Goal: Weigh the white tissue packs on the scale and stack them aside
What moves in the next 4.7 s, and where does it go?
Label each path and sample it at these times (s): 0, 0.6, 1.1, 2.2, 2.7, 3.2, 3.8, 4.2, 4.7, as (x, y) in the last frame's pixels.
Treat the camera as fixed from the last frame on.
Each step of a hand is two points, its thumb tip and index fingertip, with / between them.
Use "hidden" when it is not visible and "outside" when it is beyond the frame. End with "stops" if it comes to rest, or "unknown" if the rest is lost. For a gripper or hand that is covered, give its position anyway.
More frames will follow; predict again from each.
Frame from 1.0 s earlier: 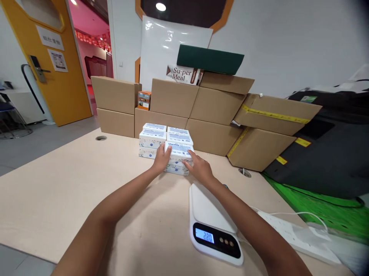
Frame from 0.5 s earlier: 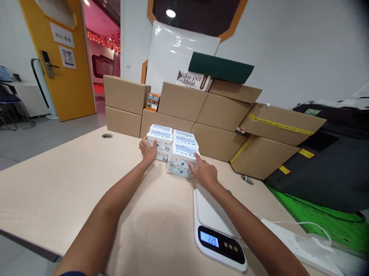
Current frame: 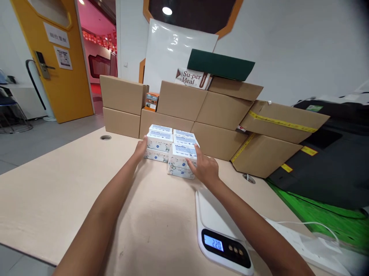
white Manhua tissue pack: (159, 141) (157, 144) (153, 141) (233, 194) (228, 198) (235, 200) (239, 200) stops
right hand: (187, 156)/(193, 145) (155, 144)/(157, 138) (154, 150)/(151, 130) (234, 209)/(232, 181) (236, 205)/(230, 177) (265, 206)/(245, 188) (271, 208)/(241, 187) (275, 208)/(239, 189) (289, 215)/(255, 192)

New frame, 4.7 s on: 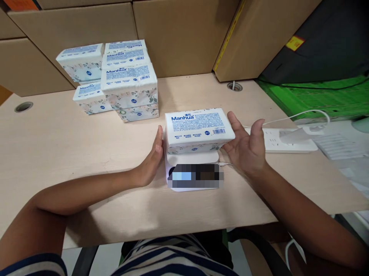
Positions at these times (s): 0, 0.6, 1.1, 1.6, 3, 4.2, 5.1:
white Manhua tissue pack: (198, 131) (198, 131) (198, 131) (193, 132) (139, 128) (133, 125) (133, 125)
white Manhua tissue pack: (92, 98) (92, 98) (92, 98) (92, 98) (92, 98) (84, 112) (198, 124)
left hand: (167, 144)/(161, 125) (153, 146)/(154, 121) (161, 153)/(156, 120) unknown
right hand: (258, 123)/(223, 108) (260, 117)/(234, 110) (251, 128)/(241, 114) (220, 165)/(213, 128) (155, 133)/(154, 109) (250, 130)/(311, 104) (236, 142)/(256, 110)

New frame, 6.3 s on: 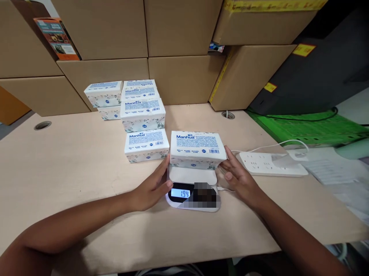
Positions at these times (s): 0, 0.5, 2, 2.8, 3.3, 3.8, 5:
left hand: (173, 183)/(176, 153) (168, 172)/(171, 165) (169, 177)/(173, 159) (169, 177)/(173, 161) (168, 173)/(167, 154) (168, 174)/(168, 153) (169, 174)/(170, 156)
right hand: (223, 172)/(222, 145) (228, 172)/(227, 144) (216, 171)/(216, 153) (217, 172)/(224, 150) (238, 166)/(250, 146) (250, 159)/(254, 141) (244, 160)/(250, 143)

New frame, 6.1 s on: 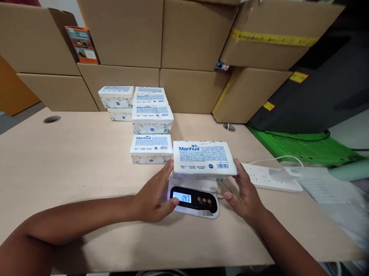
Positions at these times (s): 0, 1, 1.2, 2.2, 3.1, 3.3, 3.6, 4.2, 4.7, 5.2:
white Manhua tissue pack: (204, 159) (153, 137) (151, 138) (154, 138) (151, 144) stops
white Manhua tissue pack: (117, 97) (117, 97) (117, 97) (117, 97) (117, 97) (116, 108) (117, 112) (103, 108) (156, 122) (203, 161)
left hand: (178, 201)/(174, 160) (134, 153)/(132, 132) (130, 155)/(132, 132) (134, 155)/(136, 130) (14, 120)/outside (34, 127)/(28, 105) (40, 129)/(41, 113) (39, 149)/outside (116, 206)/(66, 128) (139, 149)/(145, 127)
right hand: (219, 193)/(236, 163) (167, 154)/(163, 129) (168, 155)/(162, 127) (167, 150)/(162, 128) (98, 121)/(101, 105) (102, 106)/(107, 100) (104, 107)/(109, 101) (93, 120)/(83, 99) (169, 163)/(129, 69) (207, 175)/(204, 150)

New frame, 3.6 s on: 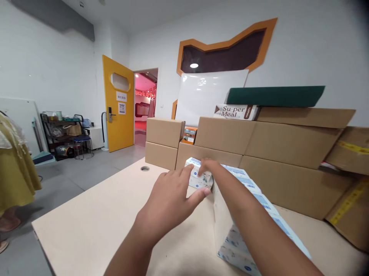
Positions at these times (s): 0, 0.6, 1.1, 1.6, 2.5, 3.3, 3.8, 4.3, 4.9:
white Manhua tissue pack: (198, 172) (197, 169) (325, 225) outside outside outside outside outside outside
left hand: (208, 189)/(198, 174) (207, 204)/(207, 169) outside/(366, 241) (240, 229)/(251, 206) outside outside outside outside outside
right hand: (195, 167)/(198, 163) (193, 178)/(190, 160) outside/(343, 189) outside outside outside outside outside outside

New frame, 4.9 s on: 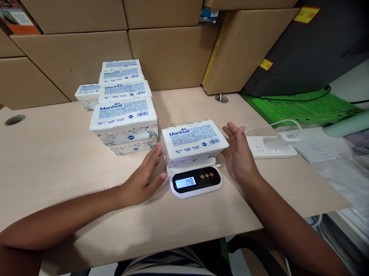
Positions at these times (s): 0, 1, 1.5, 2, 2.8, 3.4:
white Manhua tissue pack: (194, 143) (194, 143) (191, 144) (136, 200) (132, 169) (132, 166)
left hand: (163, 177)/(161, 146) (159, 173)/(155, 144) (169, 206)/(171, 163) (112, 234)/(101, 228) (118, 185)/(117, 164) (77, 176)/(66, 142)
right hand: (242, 124)/(226, 120) (262, 124)/(252, 116) (214, 151)/(216, 124) (172, 208)/(169, 183) (175, 185)/(167, 164) (173, 185)/(166, 164)

